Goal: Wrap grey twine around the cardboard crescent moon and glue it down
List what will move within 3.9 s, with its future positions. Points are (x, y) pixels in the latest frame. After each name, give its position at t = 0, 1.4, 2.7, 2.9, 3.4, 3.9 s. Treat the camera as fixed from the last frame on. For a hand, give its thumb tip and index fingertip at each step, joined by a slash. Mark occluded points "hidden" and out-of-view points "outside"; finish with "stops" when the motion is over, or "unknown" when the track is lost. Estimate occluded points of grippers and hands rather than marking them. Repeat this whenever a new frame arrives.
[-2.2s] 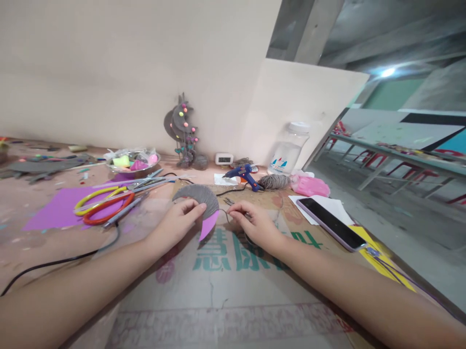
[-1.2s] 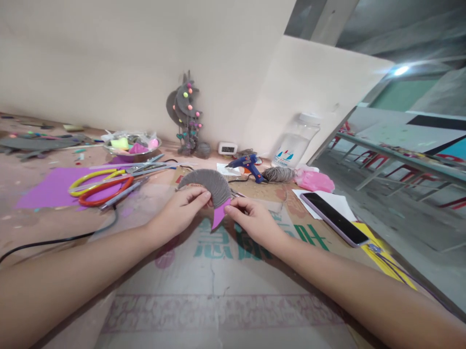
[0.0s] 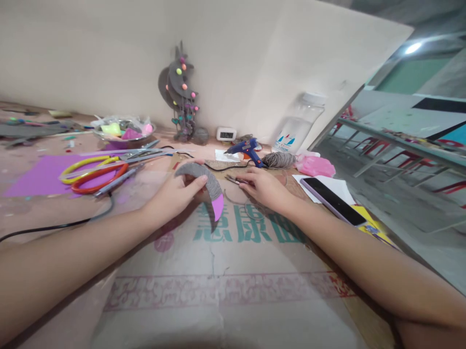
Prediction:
small pink thread snips: (236, 180) (223, 199) (223, 202) (224, 202) (222, 203) (220, 204)
left hand: (206, 176)/(208, 171) (207, 180)/(210, 165) (211, 185)/(215, 169) stops
right hand: (240, 184)/(235, 180) (226, 204)/(226, 197) (225, 207)/(224, 200) (226, 207)/(226, 198) (225, 208)/(225, 200) (225, 209)/(228, 203)

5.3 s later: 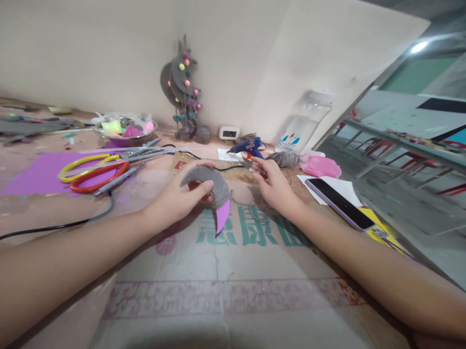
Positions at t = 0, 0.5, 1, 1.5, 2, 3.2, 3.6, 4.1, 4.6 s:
twine-wrapped purple crescent moon: (218, 183) (227, 182) (230, 177) (233, 175) (230, 180) (207, 172) (208, 176) stops
small pink thread snips: (250, 167) (259, 173) (259, 173) (259, 173) (259, 173) (259, 173) (251, 172) (254, 173) (240, 190)
left hand: (214, 183)/(216, 167) (222, 189)/(224, 185) (227, 203)/(220, 212) (221, 191)/(219, 199) (220, 189)/(219, 190) (219, 181)/(213, 190) (217, 180)/(210, 190) (218, 181)/(213, 190) (218, 182)/(217, 180)
right hand: (254, 173)/(251, 159) (235, 188)/(236, 197) (241, 184)/(239, 192) (242, 182)/(240, 189) (239, 184)/(240, 194) (247, 184)/(244, 179) (256, 178)/(253, 174) (261, 174)/(258, 176) (243, 196)/(237, 182)

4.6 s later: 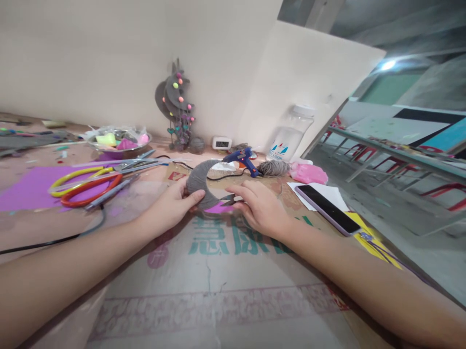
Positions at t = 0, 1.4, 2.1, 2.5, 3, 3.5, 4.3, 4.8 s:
small pink thread snips: (231, 199) (226, 203) (225, 205) (226, 205) (225, 205) (225, 206) (231, 198) (236, 185)
right hand: (234, 205)/(228, 192) (231, 206)/(228, 200) (231, 209)/(227, 201) (231, 209)/(229, 203) (232, 209)/(227, 201) (232, 209)/(227, 202) (235, 201)/(229, 193) (244, 189)/(243, 190)

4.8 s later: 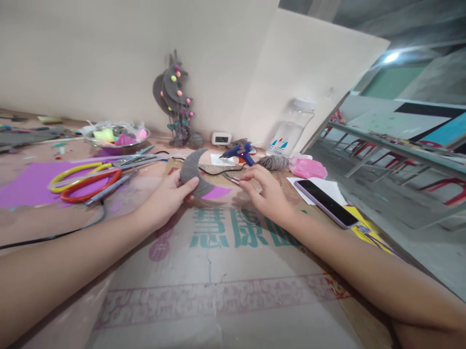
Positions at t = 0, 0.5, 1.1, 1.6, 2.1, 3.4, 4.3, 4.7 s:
blue hot glue gun: (240, 151) (240, 151) (240, 151) (240, 151) (240, 151) (240, 151) (254, 138) (262, 175)
grey twine strand: (224, 204) (224, 204) (224, 204) (224, 204) (229, 198) (225, 216) stops
right hand: (244, 183)/(243, 185) (232, 216)/(243, 237) (219, 223)/(208, 220) (237, 227)/(214, 262) (235, 185)/(234, 182) (257, 167)/(257, 162) (249, 148)/(247, 153) (251, 184)/(249, 187)

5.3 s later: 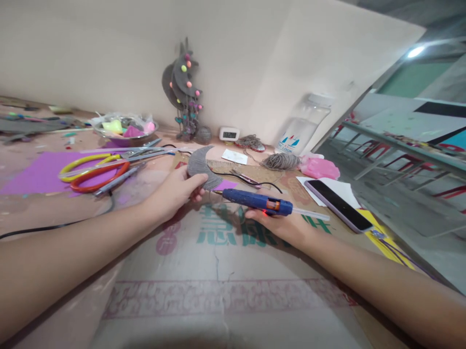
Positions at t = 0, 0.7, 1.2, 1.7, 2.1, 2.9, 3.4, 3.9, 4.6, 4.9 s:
blue hot glue gun: (257, 202) (255, 202) (255, 202) (257, 200) (259, 198) (263, 192) (263, 190) (285, 163) (255, 149) (257, 148)
left hand: (210, 177)/(205, 181) (211, 178)/(205, 180) (211, 178)/(206, 179) (212, 177)/(206, 180) (211, 176)/(205, 181) (211, 175)/(205, 183) (211, 176)/(205, 182) (210, 173)/(206, 179) (212, 173)/(207, 180) (215, 174)/(209, 169)
right hand: (243, 211)/(258, 212) (243, 212)/(257, 213) (243, 212)/(254, 213) (244, 209)/(255, 211) (246, 206)/(256, 208) (251, 199)/(256, 200) (251, 197)/(256, 199) (276, 170)/(267, 178) (255, 157)/(258, 153) (261, 172)/(263, 171)

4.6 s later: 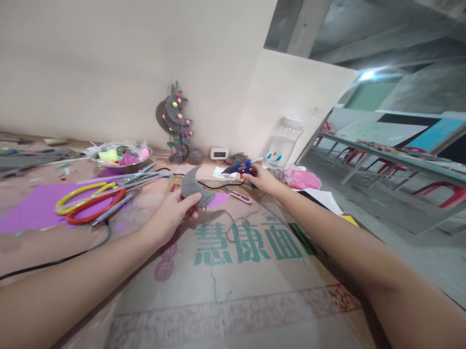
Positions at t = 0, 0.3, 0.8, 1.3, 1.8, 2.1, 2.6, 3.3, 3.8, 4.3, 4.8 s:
twine-wrapped purple crescent moon: (194, 188) (194, 192) (199, 191) (196, 188) (196, 187) (200, 190) (202, 192) (205, 193) (205, 195) (207, 197) (207, 198)
grey twine strand: (231, 220) (231, 220) (218, 217) (220, 213) (216, 222) (220, 222) (232, 204) (229, 204) (228, 205) (228, 205) (234, 205)
left hand: (204, 195)/(200, 202) (206, 197)/(201, 191) (209, 199)/(206, 199) (207, 212)/(205, 199) (204, 211)/(201, 202) (210, 214)/(202, 206) (218, 215)/(202, 210) (208, 206)/(211, 207) (216, 219)/(205, 212) stops
right hand: (243, 175)/(246, 171) (248, 190)/(250, 188) (219, 227)/(218, 220) (226, 219)/(226, 216) (224, 229)/(224, 230) (235, 226)/(227, 226) (248, 196)/(241, 193) (239, 201)/(234, 200) (240, 201)/(234, 199) (238, 202)/(233, 200) (248, 190)/(243, 184)

